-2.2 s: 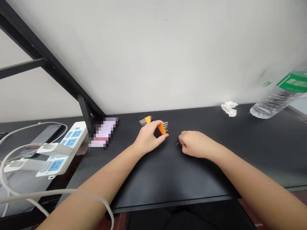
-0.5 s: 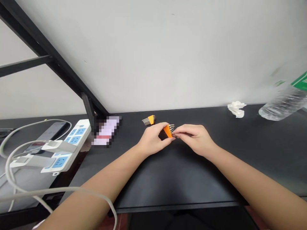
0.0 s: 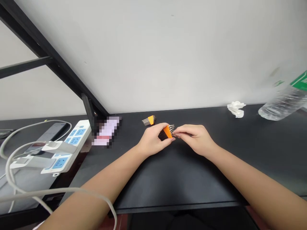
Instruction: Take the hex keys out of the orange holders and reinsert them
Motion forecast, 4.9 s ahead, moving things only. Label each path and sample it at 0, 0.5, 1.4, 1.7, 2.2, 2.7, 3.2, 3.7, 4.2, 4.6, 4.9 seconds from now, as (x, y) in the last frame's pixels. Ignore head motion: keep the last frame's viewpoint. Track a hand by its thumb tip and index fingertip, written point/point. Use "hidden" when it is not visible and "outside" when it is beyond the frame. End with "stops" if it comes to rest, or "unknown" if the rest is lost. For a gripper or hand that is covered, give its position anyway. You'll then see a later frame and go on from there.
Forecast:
orange hex key holder: (168, 132) (170, 131) (167, 127) (169, 128) (170, 130) (174, 131) (188, 129) (193, 126) (196, 124) (209, 122) (209, 122)
orange hex key holder: (151, 120) (151, 120) (151, 120) (151, 120) (151, 120) (151, 120) (152, 120) (155, 123) (163, 129) (170, 135) (171, 134)
left hand: (174, 139)/(170, 128) (173, 138)/(170, 128) (170, 132)/(166, 123) (171, 135)/(168, 125) (174, 137)/(171, 133) (175, 140)/(175, 136) (156, 125)/(153, 113) (158, 127)/(157, 120) (163, 122)/(166, 127) (171, 125)/(170, 132) (176, 133)/(174, 131)
right hand: (178, 133)/(172, 135) (178, 135)/(170, 136) (176, 140)/(168, 129) (177, 136)/(171, 131) (174, 142)/(171, 132) (176, 134)/(172, 132) (191, 125)/(191, 129) (195, 123)/(193, 125) (192, 120)/(192, 120) (172, 135)/(176, 137) (174, 133)/(178, 136)

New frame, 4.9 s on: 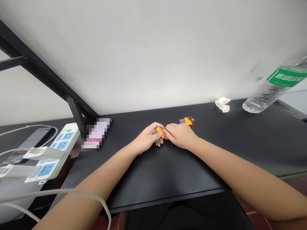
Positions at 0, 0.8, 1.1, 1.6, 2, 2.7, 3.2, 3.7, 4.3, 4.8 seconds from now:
large silver hex key: hidden (164, 132) (167, 132) (167, 130) (169, 133) (178, 138) (176, 134) (178, 134) (175, 136) (182, 135)
silver hex key: hidden hidden hidden hidden (171, 130) (179, 137) (178, 132) (178, 130) stops
silver hex key: hidden hidden hidden hidden (170, 129) (177, 134) (176, 132) (175, 129) stops
left hand: (166, 131)/(164, 130) (163, 133)/(160, 129) (163, 133)/(161, 130) (164, 132)/(161, 129) (162, 136)/(162, 132) (155, 133)/(158, 129) (156, 129)/(155, 127) stops
right hand: (165, 131)/(169, 134) (169, 126)/(173, 131) (171, 126)/(176, 131) (166, 125)/(170, 127) (172, 121)/(175, 127) (174, 126)/(181, 130) (173, 124)/(184, 129) (182, 127)/(185, 129) (182, 128)/(178, 125) (180, 124)/(178, 127)

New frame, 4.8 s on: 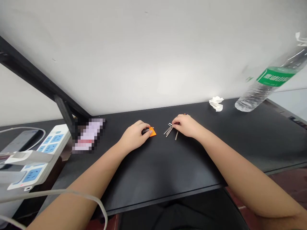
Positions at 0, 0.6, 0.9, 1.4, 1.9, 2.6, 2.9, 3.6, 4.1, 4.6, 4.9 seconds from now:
orange hex key holder: (152, 132) (152, 132) (152, 133) (157, 132) (159, 135) (153, 134) (153, 133) (152, 128) (149, 126) (151, 127) (152, 127)
large silver hex key: (177, 135) (176, 134) (170, 131) hidden hidden (166, 128) (166, 128) (166, 128) (163, 125) stops
left hand: (150, 131)/(151, 129) (153, 135)/(151, 129) (152, 137)/(150, 130) (156, 138)/(153, 129) (158, 140)/(160, 133) (154, 139)/(154, 129) (154, 138)/(154, 130) (151, 133)/(153, 126) (151, 127)/(150, 126) (153, 126)/(151, 127) (153, 127)/(152, 128)
right hand: (174, 124)/(173, 127) (176, 126)/(174, 126) (177, 129)/(173, 128) (158, 131)/(161, 133) (164, 128)/(167, 133) (177, 126)/(185, 130) (180, 128)/(182, 130) (174, 129)/(174, 128) (170, 122)/(172, 120) (170, 121)/(168, 123) (170, 120)/(169, 121)

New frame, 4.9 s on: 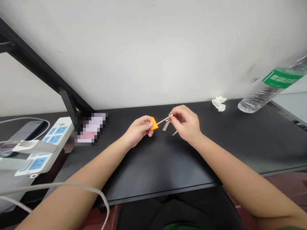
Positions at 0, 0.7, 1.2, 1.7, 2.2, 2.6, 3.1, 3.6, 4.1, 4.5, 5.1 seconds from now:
large silver hex key: (164, 120) (161, 124) (161, 128) (159, 117) (161, 119) (163, 126) hidden hidden hidden hidden hidden
silver hex key: (166, 127) (166, 127) (166, 127) (168, 126) (171, 116) (167, 120) (161, 120) (158, 123) hidden hidden hidden
silver hex key: (166, 127) (166, 127) (166, 127) (166, 127) (166, 127) (166, 127) (166, 127) (166, 127) (170, 137) (167, 120) (163, 119)
right hand: (172, 117)/(171, 118) (168, 123)/(164, 126) (170, 120)/(169, 120) (168, 122)/(169, 122) (172, 120)/(170, 117) (166, 116)/(165, 114) (161, 122)/(157, 117) (165, 126)/(163, 127) (171, 131)/(170, 129) (173, 114)/(170, 114) (171, 115)/(164, 115)

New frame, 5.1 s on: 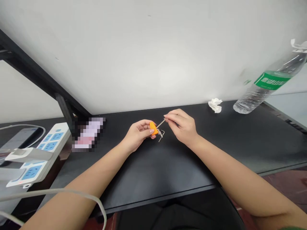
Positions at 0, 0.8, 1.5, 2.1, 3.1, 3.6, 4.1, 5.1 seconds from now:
medium silver hex key: (161, 137) (161, 137) (162, 136) (161, 124) (158, 126) hidden hidden hidden
small hex key: (181, 136) (181, 136) (181, 136) (181, 136) (181, 136) (181, 136) (178, 135) (174, 133)
right hand: (169, 118)/(162, 119) (160, 129)/(153, 122) (169, 129)/(165, 129) (170, 120)/(165, 123) (160, 128)/(156, 126) (186, 129)/(183, 130) (185, 134)/(184, 135) (187, 137)/(187, 139)

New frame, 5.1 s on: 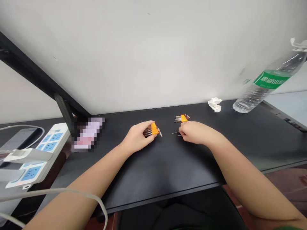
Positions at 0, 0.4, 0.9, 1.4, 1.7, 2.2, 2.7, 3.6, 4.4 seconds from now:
orange hex key holder: (154, 129) (157, 131) (158, 135) (158, 133) (159, 133) (159, 134) (159, 134) (155, 128) (155, 130)
small hex key: (174, 134) (164, 130) (163, 131) (163, 130) (163, 130) (162, 131) (162, 130) hidden hidden
left hand: (156, 135)/(156, 124) (157, 138)/(159, 125) (158, 141)/(162, 128) (159, 140)/(161, 129) (159, 140)/(161, 128) (159, 141)/(162, 130) (160, 141)/(162, 131) (154, 133)/(155, 128) (154, 134)/(157, 121)
right hand: (187, 136)/(187, 139) (171, 134)/(171, 134) (168, 132)/(169, 136) (169, 128)/(166, 133) (169, 128)/(165, 133) (167, 129)/(164, 133) (167, 129)/(164, 134) (157, 136)/(155, 132) (181, 134)/(181, 137)

